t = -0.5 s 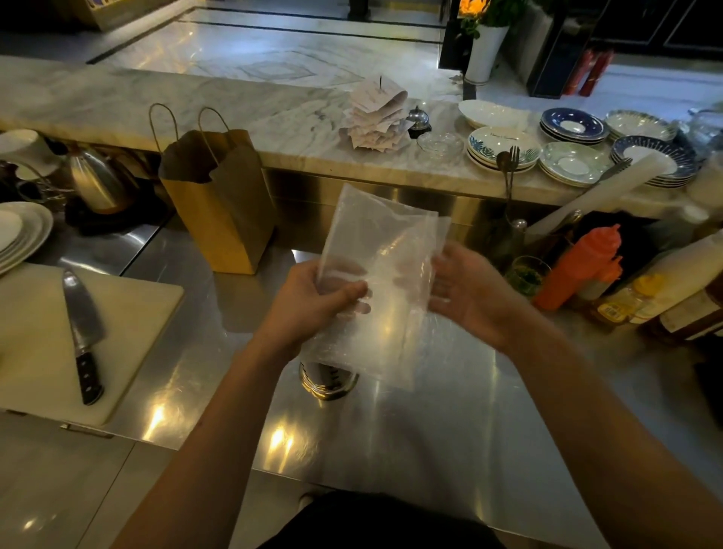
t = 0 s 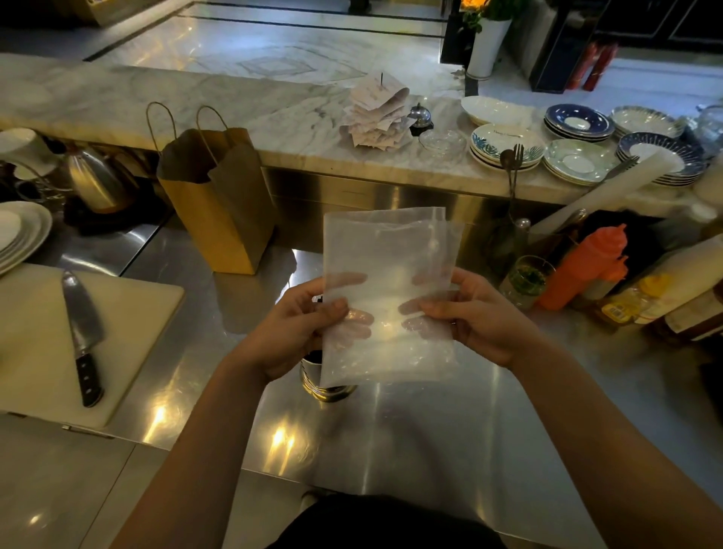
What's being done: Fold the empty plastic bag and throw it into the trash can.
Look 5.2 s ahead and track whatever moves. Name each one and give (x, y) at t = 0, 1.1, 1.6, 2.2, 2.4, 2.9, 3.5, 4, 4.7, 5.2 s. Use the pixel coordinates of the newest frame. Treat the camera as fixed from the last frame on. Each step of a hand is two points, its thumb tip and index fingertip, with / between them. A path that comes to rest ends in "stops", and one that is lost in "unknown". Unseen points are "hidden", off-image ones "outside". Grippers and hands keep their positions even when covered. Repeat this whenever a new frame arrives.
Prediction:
clear plastic bag: (387, 295) (364, 318) (361, 315) (365, 320) (365, 315) (361, 318) (254, 324) (119, 376) outside hidden
left hand: (345, 304)/(361, 283) (334, 298)/(339, 294) (347, 331)/(348, 304) (345, 281)/(329, 283) (329, 278)/(333, 282) (319, 282)/(330, 290) (225, 342)/(224, 320) (77, 407)/(79, 385) outside unknown
right hand: (428, 306)/(410, 284) (383, 315)/(390, 284) (380, 312)/(388, 284) (378, 296)/(394, 283) (391, 275)/(401, 276) (393, 279)/(388, 283) (280, 329)/(290, 298) (158, 380)/(156, 333) outside unknown

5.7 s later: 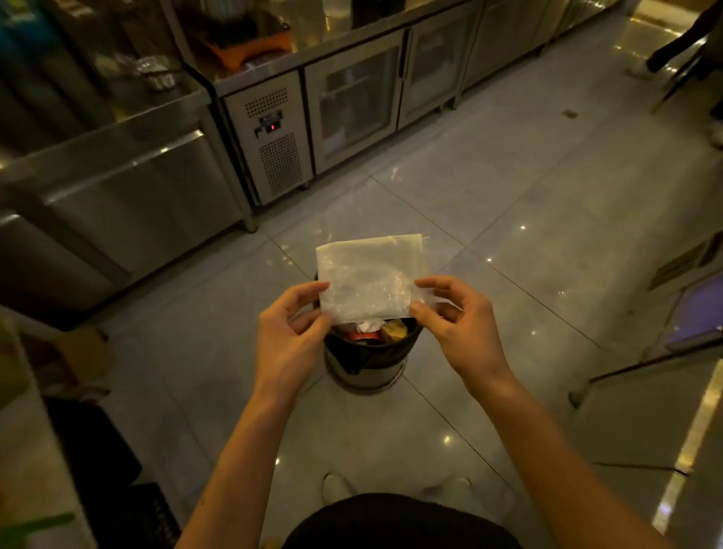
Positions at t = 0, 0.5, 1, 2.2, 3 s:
clear plastic bag: (372, 278) (322, 250) (380, 231) (372, 304) (363, 312)
left hand: (331, 311)/(326, 284) (290, 283)/(284, 262) (352, 253)/(350, 237) (357, 317)/(357, 315) (360, 321)/(352, 317)
right hand: (410, 304)/(413, 281) (362, 268)/(362, 253) (411, 242)/(409, 233) (392, 312)/(391, 311) (377, 319)/(380, 316)

